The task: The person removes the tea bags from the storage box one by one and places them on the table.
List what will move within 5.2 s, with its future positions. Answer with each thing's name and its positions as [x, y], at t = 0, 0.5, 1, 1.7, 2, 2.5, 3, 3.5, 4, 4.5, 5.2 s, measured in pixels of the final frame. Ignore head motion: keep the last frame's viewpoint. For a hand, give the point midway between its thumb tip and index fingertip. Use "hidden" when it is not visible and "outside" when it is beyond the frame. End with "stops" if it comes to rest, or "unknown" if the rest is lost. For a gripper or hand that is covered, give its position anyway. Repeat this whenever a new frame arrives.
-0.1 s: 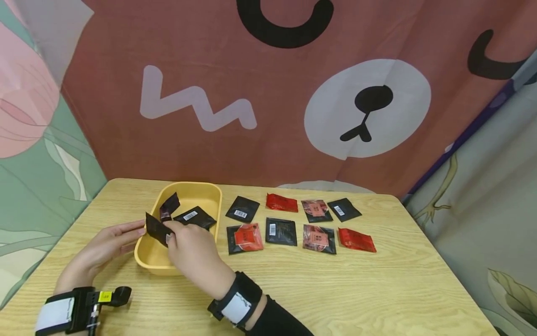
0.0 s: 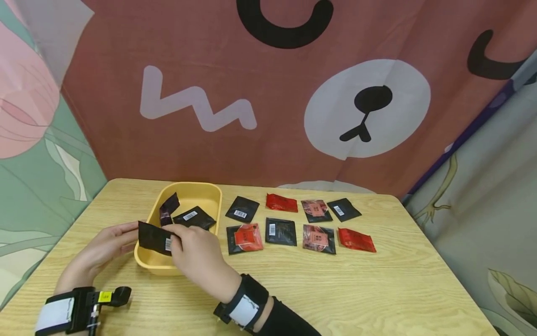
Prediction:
black tea bag with yellow label: [156, 239] [180, 238] [214, 238] [237, 260] [236, 265] [238, 272] stops
black tea bag with barcode: [195, 219] [195, 219] [195, 219] [195, 219] [195, 219] [195, 219] [195, 219] [195, 219] [195, 219] [195, 219] [183, 223]
right hand: [170, 230] [198, 235] [231, 234] [250, 254] [251, 261] [252, 285] [252, 289] [248, 285] [229, 249] [199, 232] [182, 227]

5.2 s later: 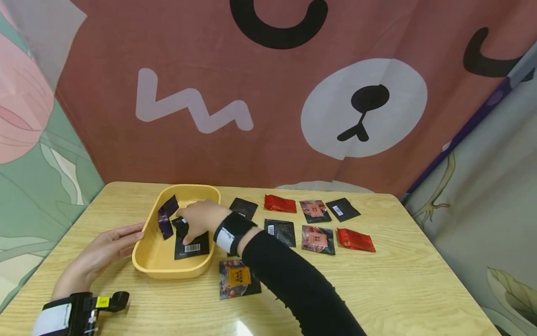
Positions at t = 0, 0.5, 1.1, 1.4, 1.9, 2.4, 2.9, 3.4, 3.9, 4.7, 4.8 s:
black tea bag with barcode: [181, 226] [176, 223] [174, 224] [173, 221] [171, 215] [169, 208] [242, 220] [267, 234] [272, 252] [278, 268] [277, 268]
right hand: [180, 230] [178, 234] [188, 235] [183, 225] [176, 220] [187, 214] [253, 223] [277, 237] [278, 252] [285, 279] [284, 279]

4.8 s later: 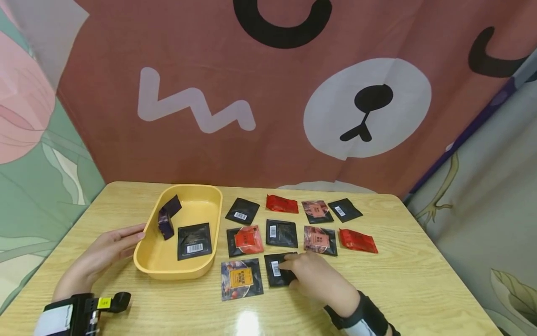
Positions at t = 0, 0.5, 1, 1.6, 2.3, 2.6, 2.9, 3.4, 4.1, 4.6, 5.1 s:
right hand: [286, 281] [284, 277] [263, 264] [235, 245] [197, 219] [185, 219] [173, 216] [169, 222] [182, 245] [184, 241] [184, 237]

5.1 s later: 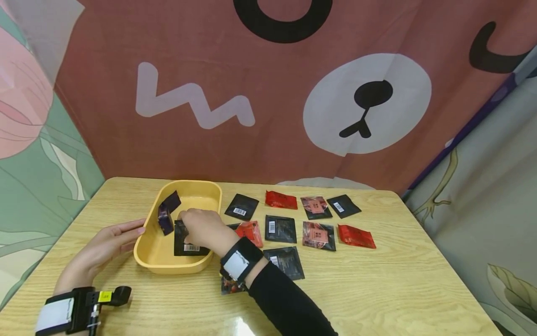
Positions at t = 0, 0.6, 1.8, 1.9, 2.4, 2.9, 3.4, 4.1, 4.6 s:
black tea bag with pink label: [189, 240] [186, 230] [242, 244] [249, 247] [291, 249] [317, 249] [316, 258] [318, 266] [318, 266]
right hand: [184, 232] [188, 230] [253, 250] [260, 253] [297, 255] [318, 253] [321, 270] [320, 278] [317, 268]

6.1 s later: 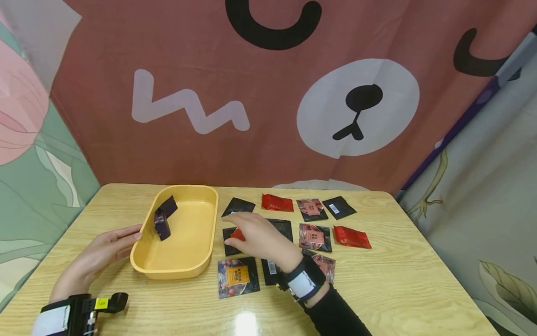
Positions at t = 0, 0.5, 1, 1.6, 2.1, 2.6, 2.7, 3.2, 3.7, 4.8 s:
purple tea bag: [164, 217] [164, 217] [164, 217] [161, 220] [160, 221] [160, 225] [160, 226] [161, 225] [168, 236] [192, 211]
right hand: [224, 232] [197, 225] [173, 220] [162, 223] [159, 222] [154, 224] [151, 225] [150, 226] [154, 214] [191, 220]

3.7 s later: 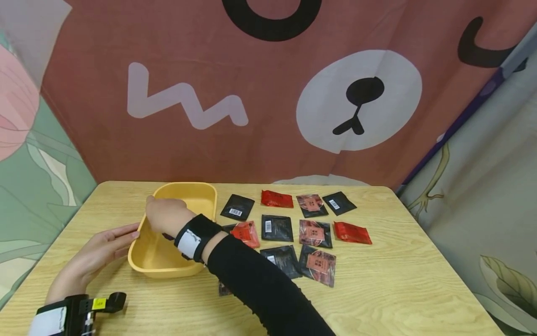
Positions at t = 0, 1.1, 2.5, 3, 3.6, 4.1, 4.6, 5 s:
purple tea bag: [167, 234] [190, 210] [312, 229] [332, 249] [334, 247] stops
right hand: [152, 213] [189, 219] [311, 238] [341, 238] [342, 242] [341, 247] stops

